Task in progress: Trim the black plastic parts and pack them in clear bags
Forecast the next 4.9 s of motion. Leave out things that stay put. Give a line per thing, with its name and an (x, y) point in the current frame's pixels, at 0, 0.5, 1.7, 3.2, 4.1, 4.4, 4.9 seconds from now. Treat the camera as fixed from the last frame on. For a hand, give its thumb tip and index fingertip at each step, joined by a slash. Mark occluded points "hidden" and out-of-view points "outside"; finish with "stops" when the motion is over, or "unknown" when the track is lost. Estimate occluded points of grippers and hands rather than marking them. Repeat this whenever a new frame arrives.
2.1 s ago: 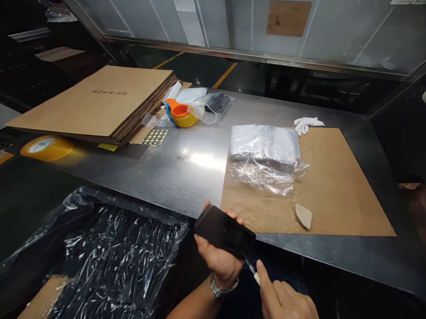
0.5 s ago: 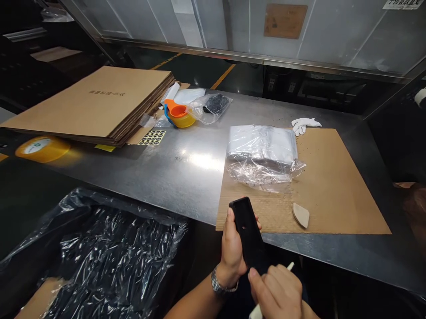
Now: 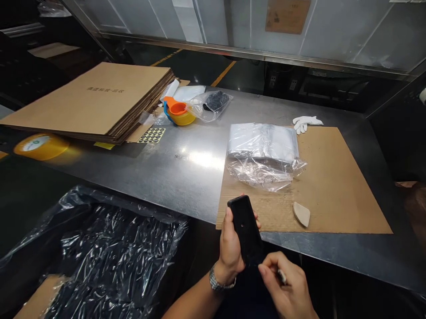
black plastic part: (246, 231) (249, 236) (240, 230) (245, 230) (248, 231) (255, 235) (266, 248)
cream-handled utility knife: (282, 276) (277, 255) (276, 267) (278, 263) (291, 255) (280, 249) (292, 210)
left hand: (229, 207)/(244, 198) (234, 215)/(242, 201) (221, 209)/(236, 196) (231, 205)/(244, 197) (236, 205)/(258, 216) (243, 208)/(264, 221) (261, 216)/(280, 238)
right hand: (263, 266)/(264, 271) (257, 258)/(260, 247) (281, 271)/(272, 255) (281, 266)/(284, 278) (279, 256)/(280, 263) (265, 253)/(273, 256) (281, 210)/(290, 217)

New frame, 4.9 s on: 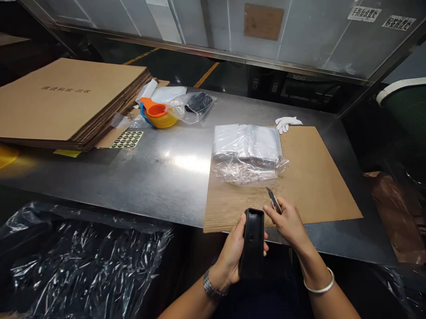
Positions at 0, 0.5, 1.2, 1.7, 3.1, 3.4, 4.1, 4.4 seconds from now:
black plastic part: (253, 244) (249, 240) (253, 244) (259, 259) (263, 241) (260, 231) (264, 210) (261, 210)
cream-handled utility knife: (276, 206) (269, 251) (259, 256) (276, 226) (302, 234) (320, 210) stops
left hand: (247, 214)/(266, 232) (243, 212)/(263, 230) (249, 216)/(262, 233) (256, 224)/(271, 245) (254, 215)/(273, 236) (252, 206)/(272, 227) (261, 200)/(260, 194) (256, 201)/(252, 189)
right hand: (266, 206)/(275, 212) (256, 256)/(263, 259) (245, 265)/(263, 266) (263, 230)/(263, 223) (291, 209)/(287, 213) (315, 203)/(313, 200) (292, 198)/(286, 193) (274, 184)/(269, 185)

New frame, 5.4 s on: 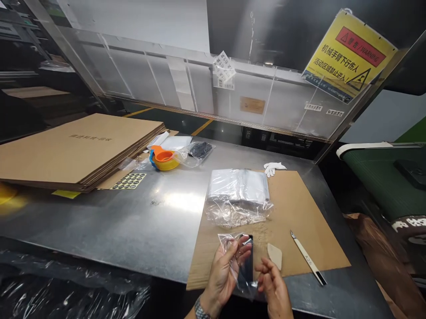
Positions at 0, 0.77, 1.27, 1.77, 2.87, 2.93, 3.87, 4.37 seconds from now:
black plastic part: (245, 261) (245, 261) (245, 261) (245, 261) (245, 261) (245, 261) (237, 279) (234, 286)
small clear plastic bag: (237, 261) (248, 270) (248, 291) (250, 265) (230, 250) (229, 243) (227, 248) (225, 250)
left hand: (240, 243)/(236, 240) (236, 244)/(238, 237) (254, 270)/(249, 270) (249, 259)/(246, 263) (220, 252)/(225, 249) (215, 250)/(222, 243) (219, 256)/(225, 250) (221, 267)/(227, 264)
right hand: (265, 274)/(262, 261) (269, 268)/(265, 264) (257, 270)/(251, 265) (257, 264)/(259, 273) unknown

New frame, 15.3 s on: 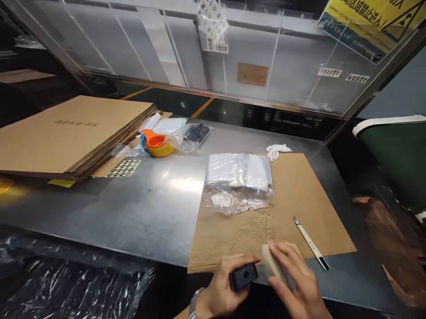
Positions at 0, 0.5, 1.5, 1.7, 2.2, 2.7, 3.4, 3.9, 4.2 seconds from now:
black plastic part: (244, 276) (242, 274) (239, 270) (240, 261) (245, 310) (248, 284) (242, 260) (244, 274) (249, 279)
beige wedge-shaped polishing pad: (273, 264) (245, 298) (257, 286) (274, 289) (256, 271) (272, 264) (255, 297) (280, 231) (281, 233)
left hand: (255, 282)/(262, 269) (258, 310)/(252, 304) (234, 256)/(240, 227) (225, 232)/(246, 227) (242, 252)/(262, 312) (241, 245)/(254, 238) (236, 229)/(251, 232) (252, 254)/(251, 243) (259, 269)/(260, 254)
right hand: (268, 277)/(266, 247) (254, 316)/(239, 287) (258, 300)/(254, 271) (275, 299)/(271, 273) (261, 286)/(247, 265) (270, 276)/(264, 253) (257, 307)/(245, 298) (279, 234)/(279, 222) (268, 262)/(262, 249)

